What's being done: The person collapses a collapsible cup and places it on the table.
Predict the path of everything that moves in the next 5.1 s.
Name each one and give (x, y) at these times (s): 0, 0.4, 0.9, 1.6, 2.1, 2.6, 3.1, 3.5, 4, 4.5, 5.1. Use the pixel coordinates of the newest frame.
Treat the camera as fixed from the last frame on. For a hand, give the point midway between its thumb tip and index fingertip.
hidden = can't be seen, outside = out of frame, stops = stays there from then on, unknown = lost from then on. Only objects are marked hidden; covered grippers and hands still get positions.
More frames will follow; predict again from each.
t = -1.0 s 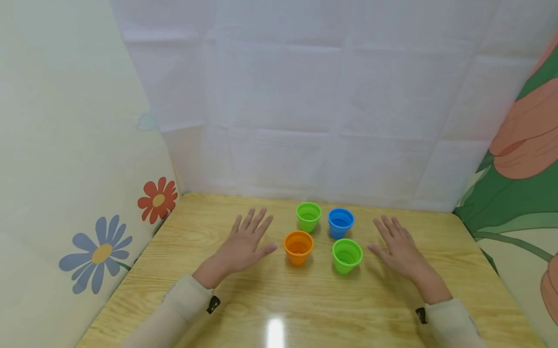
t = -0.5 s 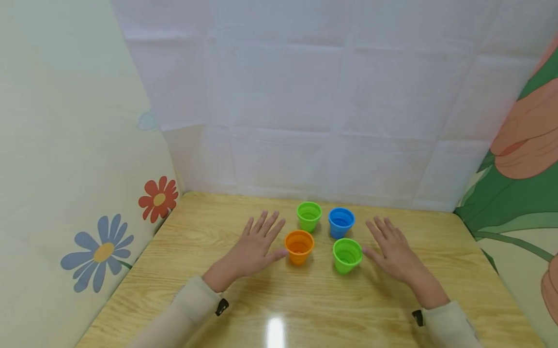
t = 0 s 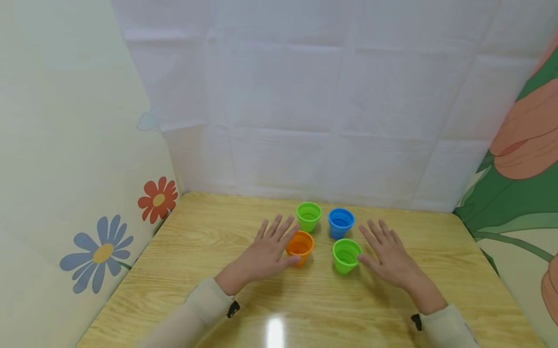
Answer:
green collapsible cup: (347, 256) (347, 256) (347, 256) (347, 256) (347, 256) (346, 257) (343, 260) (335, 263) (331, 273) stops
left hand: (281, 239) (291, 244) unknown

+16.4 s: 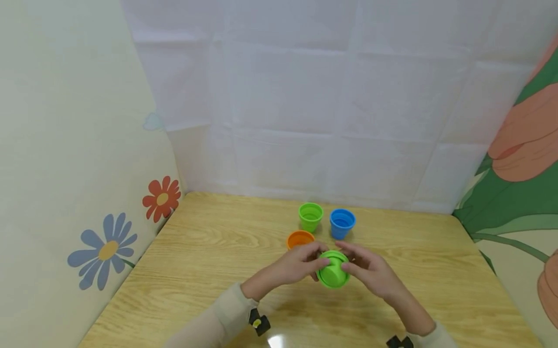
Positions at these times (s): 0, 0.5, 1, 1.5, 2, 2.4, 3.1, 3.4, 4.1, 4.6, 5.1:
right hand: (321, 251) (324, 251) (325, 251) (323, 256) (320, 256) (319, 255) (322, 253) (323, 255) (325, 257) (329, 256) (335, 255)

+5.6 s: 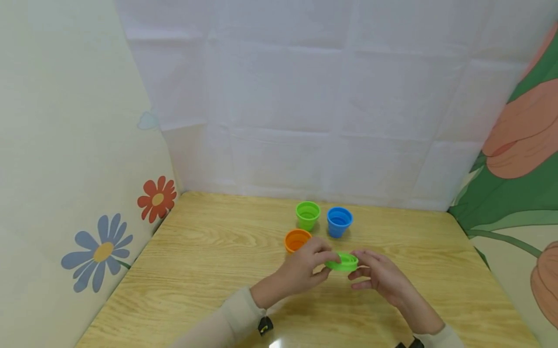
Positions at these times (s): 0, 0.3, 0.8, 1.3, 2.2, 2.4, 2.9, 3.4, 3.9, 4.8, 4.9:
green collapsible cup: (342, 262) (345, 263) (347, 267) (348, 269) (350, 261) (352, 259) (353, 256) (353, 257) (351, 257) stops
left hand: (316, 263) (318, 266) (325, 276) (325, 280) (324, 249) (324, 246) (324, 246) (324, 249) (323, 250) stops
right hand: (333, 252) (333, 252) (334, 254) (334, 254) (340, 246) (341, 246) (344, 243) (341, 245) (340, 247) stops

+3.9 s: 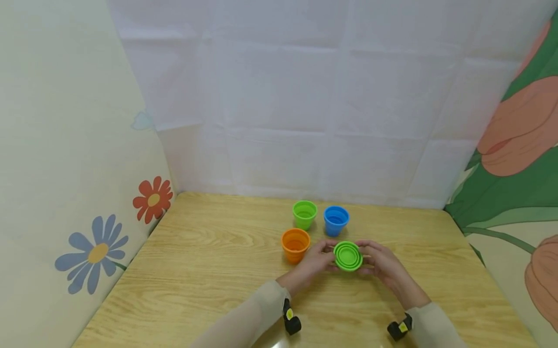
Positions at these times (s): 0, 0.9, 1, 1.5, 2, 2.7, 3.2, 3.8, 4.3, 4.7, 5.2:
left hand: (320, 249) (319, 252) (319, 252) (318, 252) (317, 252) (320, 243) (304, 237) (279, 243) (273, 246) stops
right hand: (337, 246) (335, 246) (334, 246) (334, 247) (335, 247) (336, 237) (324, 234) (302, 235) (290, 240) (287, 242) (284, 246)

